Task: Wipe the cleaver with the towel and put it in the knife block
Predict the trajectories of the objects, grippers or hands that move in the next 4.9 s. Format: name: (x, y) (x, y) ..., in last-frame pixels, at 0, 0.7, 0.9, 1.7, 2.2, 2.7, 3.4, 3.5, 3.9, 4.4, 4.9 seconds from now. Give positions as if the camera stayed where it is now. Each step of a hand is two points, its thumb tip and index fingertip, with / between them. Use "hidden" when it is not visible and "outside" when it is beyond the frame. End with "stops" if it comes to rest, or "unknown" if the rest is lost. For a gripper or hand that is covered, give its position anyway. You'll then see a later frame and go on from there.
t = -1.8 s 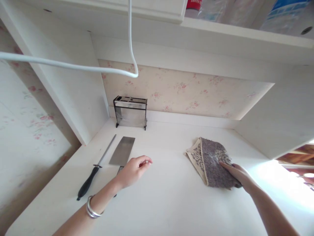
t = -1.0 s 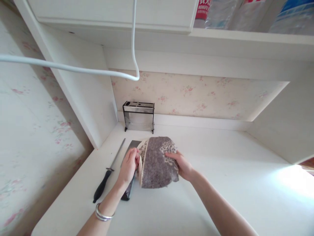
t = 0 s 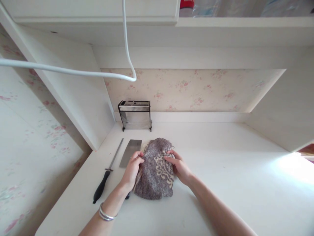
right hand: (166, 157)/(166, 152) (160, 159)/(160, 150) (161, 158)/(161, 150) (180, 176)/(174, 170) (176, 170)/(171, 168) (175, 165)/(174, 167) (175, 164)/(174, 167) (175, 164)/(174, 167) (174, 165)/(173, 168) stops

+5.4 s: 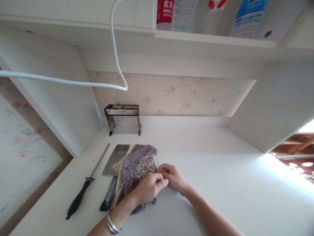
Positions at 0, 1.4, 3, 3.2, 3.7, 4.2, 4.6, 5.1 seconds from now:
gray patterned towel: (136, 171) (136, 171) (136, 171) (136, 171) (136, 171) (136, 171) (136, 171) (134, 183)
metal knife block with black frame: (123, 119) (123, 119) (142, 113) (156, 116) (166, 120) stops
left hand: (168, 179)/(158, 187) (168, 180)/(160, 188) (122, 105)/(125, 102) (140, 109)/(142, 105) (151, 112)/(153, 109) (148, 112)/(150, 112) (135, 136)/(137, 137) (104, 182)/(106, 182)
right hand: (161, 173)/(157, 174) (161, 175)/(157, 174) (157, 120)/(157, 107) (169, 123)/(169, 110) (178, 125)/(178, 113) (177, 125)/(182, 115) (167, 152)/(165, 152) (142, 167)/(140, 169)

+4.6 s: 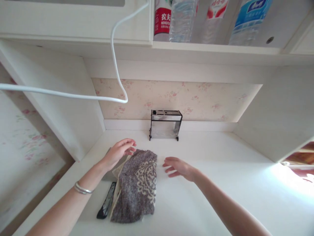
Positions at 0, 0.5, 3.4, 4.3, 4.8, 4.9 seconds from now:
gray patterned towel: (136, 186) (132, 189) (188, 162) (207, 159) (165, 180) (161, 182)
steel cleaver: (111, 176) (111, 176) (169, 178) (153, 153) (167, 156) (167, 156)
left hand: (133, 142)/(135, 144) (101, 189)/(104, 189) (155, 196)/(163, 188) (142, 177)/(148, 176) (152, 181)/(158, 187) (153, 183)/(158, 188)
right hand: (166, 159)/(165, 159) (140, 175)/(138, 176) (190, 157)/(183, 154) (213, 159)/(206, 153) unknown

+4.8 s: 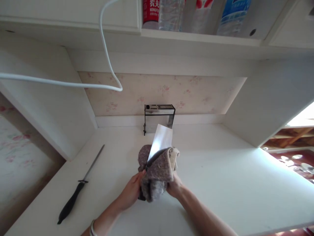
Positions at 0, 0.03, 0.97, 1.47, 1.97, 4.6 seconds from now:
gray patterned towel: (160, 170) (157, 171) (182, 156) (193, 149) (204, 149) (143, 157)
steel cleaver: (159, 144) (160, 143) (161, 171) (164, 169) (157, 150) (167, 161)
black-handled honing steel: (83, 182) (83, 182) (83, 182) (83, 182) (83, 182) (75, 184)
left hand: (147, 171)/(153, 177) (149, 173)/(154, 177) (147, 175)/(151, 185) (145, 175)/(148, 186) (148, 167)/(148, 167) (139, 157)/(142, 153)

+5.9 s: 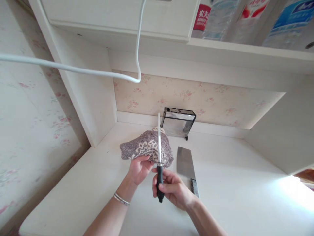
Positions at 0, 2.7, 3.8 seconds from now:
gray patterned towel: (148, 147) (129, 148) (148, 157)
black-handled honing steel: (159, 163) hidden (157, 174)
left hand: (151, 156)/(153, 152) (130, 145)/(129, 138) (147, 158)/(151, 156)

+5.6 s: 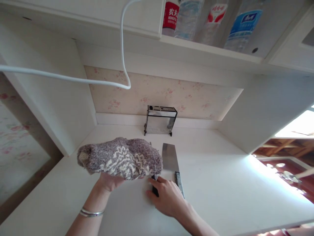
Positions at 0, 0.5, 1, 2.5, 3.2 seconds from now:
gray patterned towel: hidden (143, 192) (163, 184) (202, 164) (202, 164)
black-handled honing steel: (155, 181) (153, 174) stops
right hand: (151, 192)/(150, 183) (165, 163)/(154, 161) (177, 168)/(174, 149) (188, 183)/(178, 182) unknown

